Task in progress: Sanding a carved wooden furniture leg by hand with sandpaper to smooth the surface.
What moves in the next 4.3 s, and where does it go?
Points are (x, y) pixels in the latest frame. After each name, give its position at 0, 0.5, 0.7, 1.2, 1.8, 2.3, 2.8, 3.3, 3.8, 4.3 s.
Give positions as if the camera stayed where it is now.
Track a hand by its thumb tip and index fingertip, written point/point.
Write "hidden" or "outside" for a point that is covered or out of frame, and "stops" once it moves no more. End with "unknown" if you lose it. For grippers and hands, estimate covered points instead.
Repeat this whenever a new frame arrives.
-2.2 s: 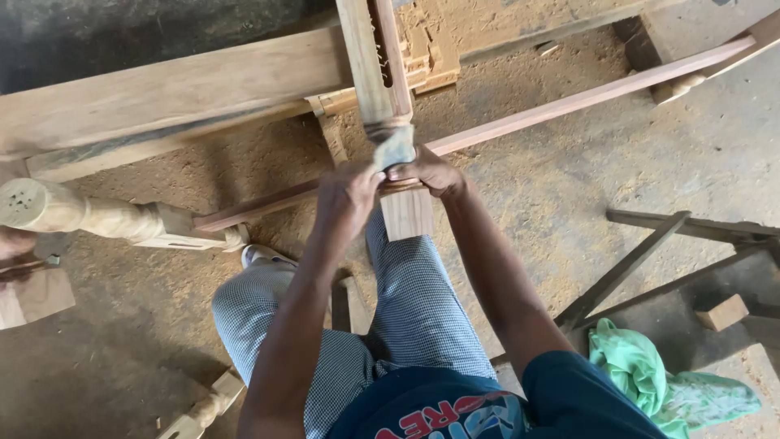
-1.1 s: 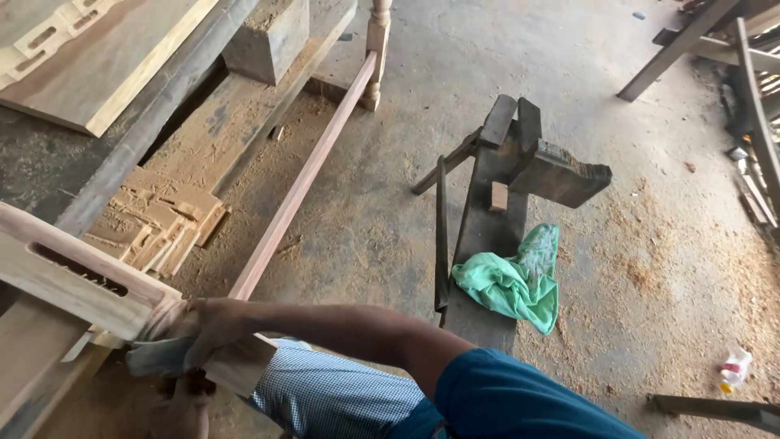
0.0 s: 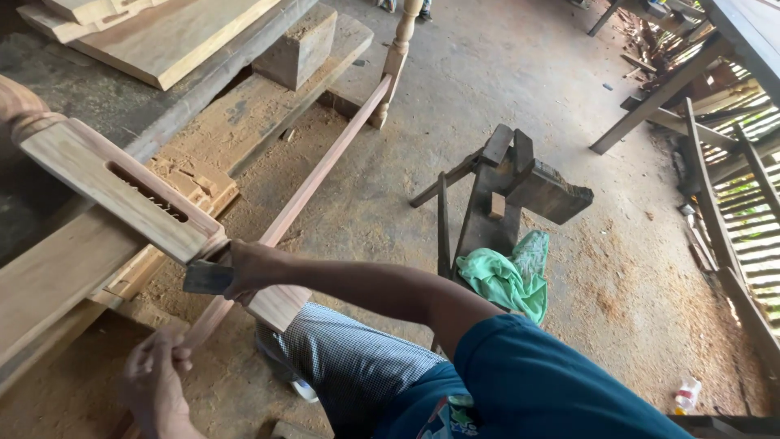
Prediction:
folded grey-green sandpaper: (208, 278) (199, 281) (198, 280) (195, 289) (182, 297) (170, 297) (194, 301) (183, 325) (200, 311) (210, 295)
left hand: (168, 334)/(171, 335) (181, 336)/(182, 334) (193, 324)/(197, 313) (222, 285)/(235, 293) (208, 285)/(223, 317) (192, 284)/(203, 306) (194, 315)/(198, 323) (206, 322)/(167, 329) (214, 301)/(206, 346) (231, 286)/(207, 306)
right hand: (231, 299)/(228, 263) (222, 297)/(224, 260) (223, 298)/(220, 259) (232, 275)/(232, 255) (282, 266)/(256, 249) (260, 255)/(236, 268) (243, 239)/(229, 220) (219, 291)/(206, 276) (249, 281)/(230, 271) (236, 270)/(227, 278)

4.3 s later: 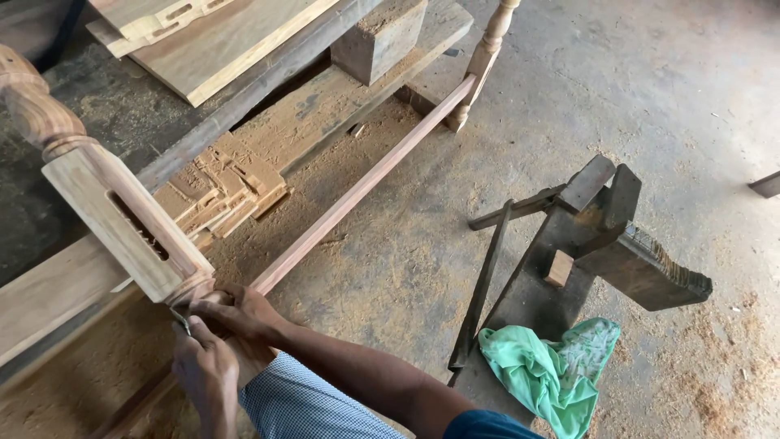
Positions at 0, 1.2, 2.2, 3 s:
folded grey-green sandpaper: (182, 322) (187, 311) hidden (206, 324)
left hand: (197, 321)/(182, 328) (176, 313)/(196, 318) (189, 315)/(215, 321) (196, 325)/(201, 325)
right hand: (200, 309)/(202, 307) (214, 283)/(234, 270) (225, 278)/(246, 258) (225, 272)/(244, 254)

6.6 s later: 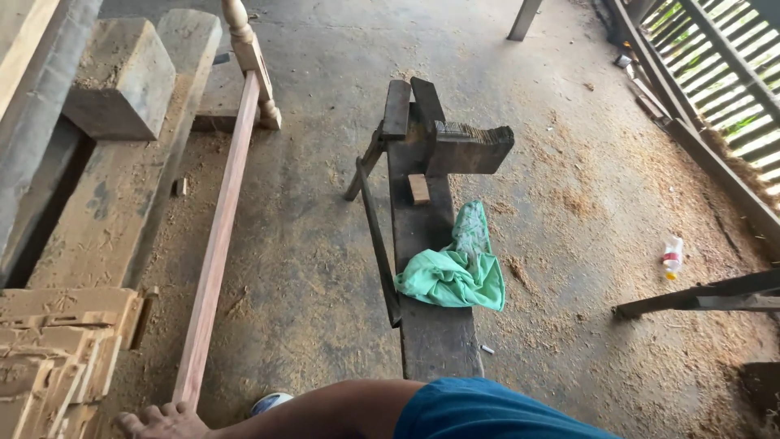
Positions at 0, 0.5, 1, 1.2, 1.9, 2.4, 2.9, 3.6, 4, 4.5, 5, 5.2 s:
right hand: outside/(120, 417) outside/(121, 426) outside/(129, 438) outside (122, 433)/outside outside outside outside outside outside outside outside

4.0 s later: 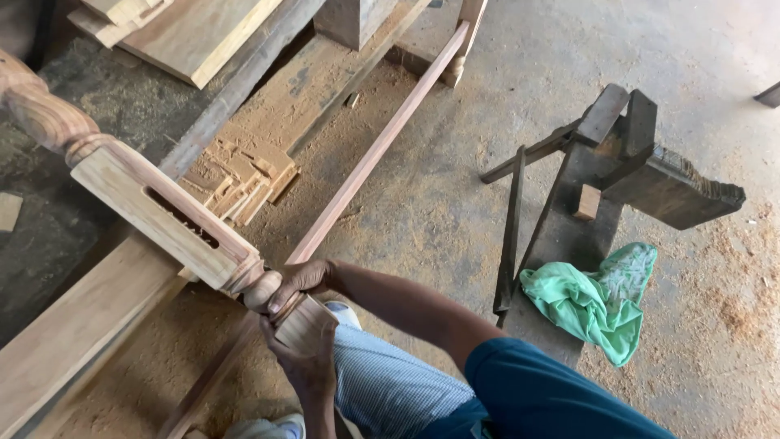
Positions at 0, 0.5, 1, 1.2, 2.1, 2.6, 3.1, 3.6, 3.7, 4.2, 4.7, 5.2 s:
folded grey-green sandpaper: (262, 263) (262, 261) (285, 261) (274, 256) (268, 262) (266, 259) (264, 256) (241, 289) (237, 284) (270, 249) (272, 251) (267, 276)
left hand: (333, 321)/(264, 322) (331, 320)/(263, 322) (333, 318)/(264, 318) (333, 317)/(266, 318) (335, 320)/(266, 317) (339, 320)/(271, 317) (332, 313)/(267, 312) (340, 308)/(273, 307) (342, 306)/(274, 307) (340, 303)/(276, 304) (344, 302)/(277, 303) (259, 288)/(260, 281)
right hand: (276, 312)/(251, 297) (253, 309)/(280, 287) (277, 247)/(273, 272) (271, 254)/(265, 272) (268, 311)/(255, 281) (283, 309)/(252, 288) (256, 314)/(267, 256) (259, 286)/(237, 276) (260, 281)/(236, 278) (262, 306)/(271, 272) (259, 302)/(261, 274) (282, 220)/(265, 239)

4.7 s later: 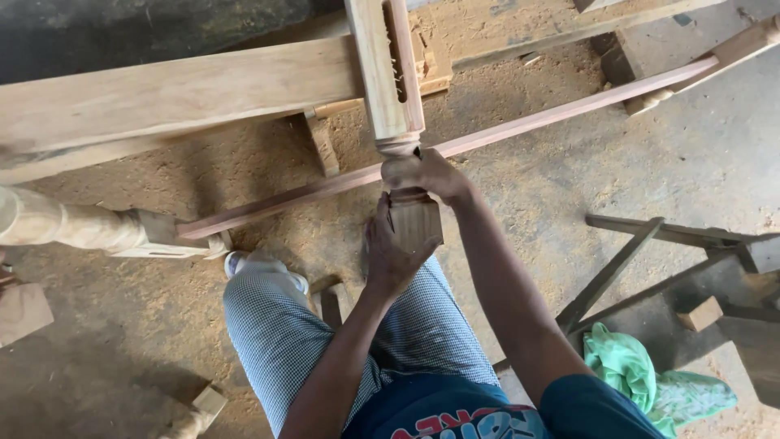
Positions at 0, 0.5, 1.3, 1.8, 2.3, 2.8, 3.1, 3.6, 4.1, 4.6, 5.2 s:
folded grey-green sandpaper: (417, 155) (387, 171) (389, 166) (387, 163) (394, 166) (386, 167) (388, 169) (385, 179) (379, 179) (372, 193) (380, 185)
left hand: (442, 244)/(387, 199) (382, 175)/(378, 171) (394, 167)/(385, 162) (389, 183)/(397, 175) (394, 189)/(390, 172) (397, 188)/(397, 176) (400, 185)/(401, 174) (385, 190)/(386, 183) (394, 200)/(397, 182) (362, 179)/(392, 171) (406, 190)/(403, 192)
right hand: (378, 187)/(389, 166) (434, 136)/(403, 140) (421, 143)/(408, 143) (388, 183)/(447, 116) (362, 189)/(435, 137) (362, 164)/(401, 137) (385, 169)/(399, 146) (419, 195)/(413, 187) (418, 197)/(408, 190) (414, 202)/(409, 181) (427, 199)/(412, 191)

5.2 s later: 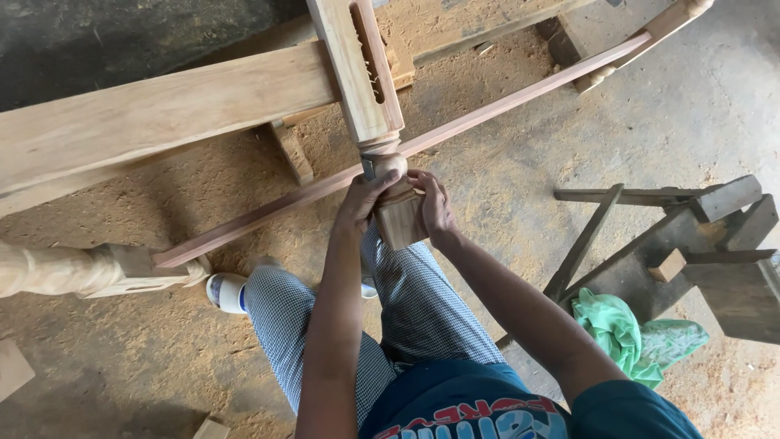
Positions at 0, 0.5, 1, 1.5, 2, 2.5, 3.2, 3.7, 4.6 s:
folded grey-green sandpaper: (368, 171) (371, 169) (372, 172) (372, 171) (392, 170) (417, 172) (420, 178) (442, 168) (433, 179)
left hand: (396, 173)/(391, 177) (408, 177)/(408, 169) (394, 175)/(397, 166) (390, 183)/(367, 170) (406, 186)/(392, 178) (438, 182)/(427, 170) (439, 186)/(435, 173) (430, 176)/(431, 171) (430, 181)/(423, 175)
right hand: (420, 178)/(403, 173) (434, 171)/(436, 165) (442, 164)/(435, 158) (424, 186)/(418, 172) (451, 173)/(435, 160) (425, 182)/(428, 176) (422, 184)/(428, 178) (434, 176)/(437, 176) (428, 183)/(433, 178)

